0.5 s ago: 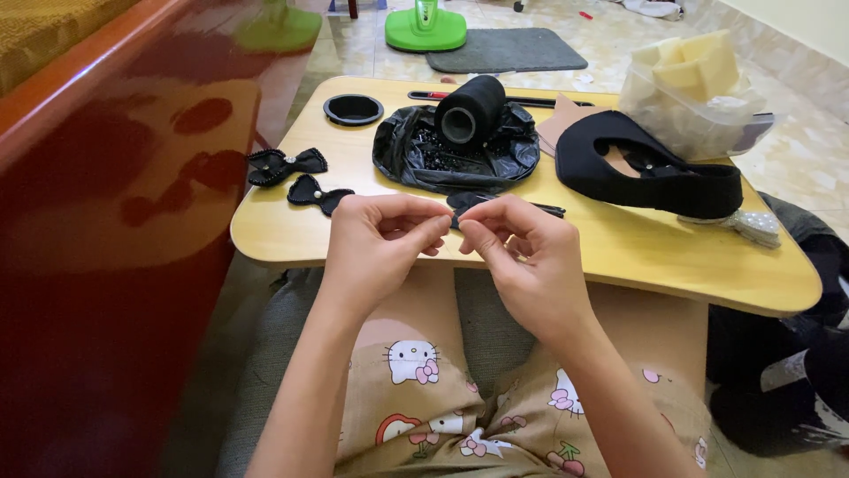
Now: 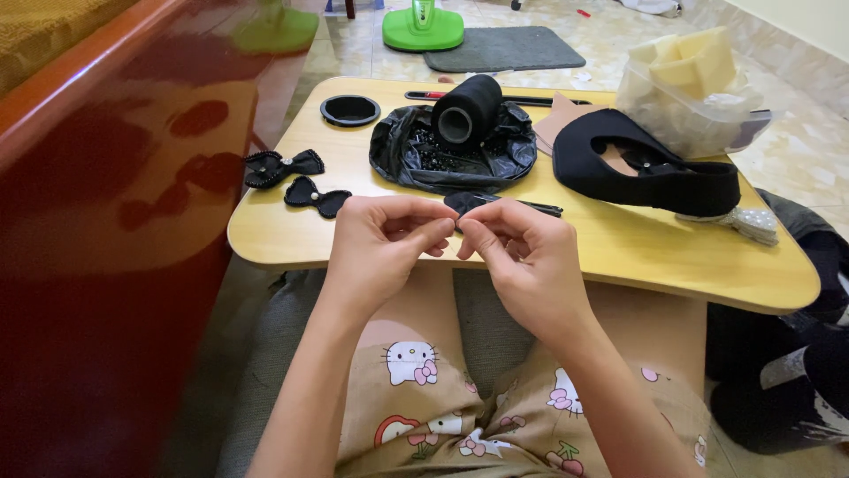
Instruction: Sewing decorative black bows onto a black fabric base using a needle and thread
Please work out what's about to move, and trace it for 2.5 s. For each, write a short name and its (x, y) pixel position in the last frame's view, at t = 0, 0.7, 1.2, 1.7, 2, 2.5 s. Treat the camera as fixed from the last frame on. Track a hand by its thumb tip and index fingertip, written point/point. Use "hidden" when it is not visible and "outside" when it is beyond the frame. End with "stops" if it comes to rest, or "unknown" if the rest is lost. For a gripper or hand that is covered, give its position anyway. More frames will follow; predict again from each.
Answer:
sewing needle with black thread: (456, 220) (459, 204) (488, 189) (485, 203) (456, 191) (470, 175)
left hand: (448, 225)/(450, 208) (456, 206)/(449, 194) (443, 274)/(448, 263) (483, 216)/(485, 197) (422, 184)/(433, 171) (371, 160)/(374, 150)
right hand: (467, 223)/(457, 232) (469, 212)/(460, 216) (507, 181)/(492, 174) (490, 199)/(487, 181) (495, 206)/(487, 194) (573, 199)/(566, 190)

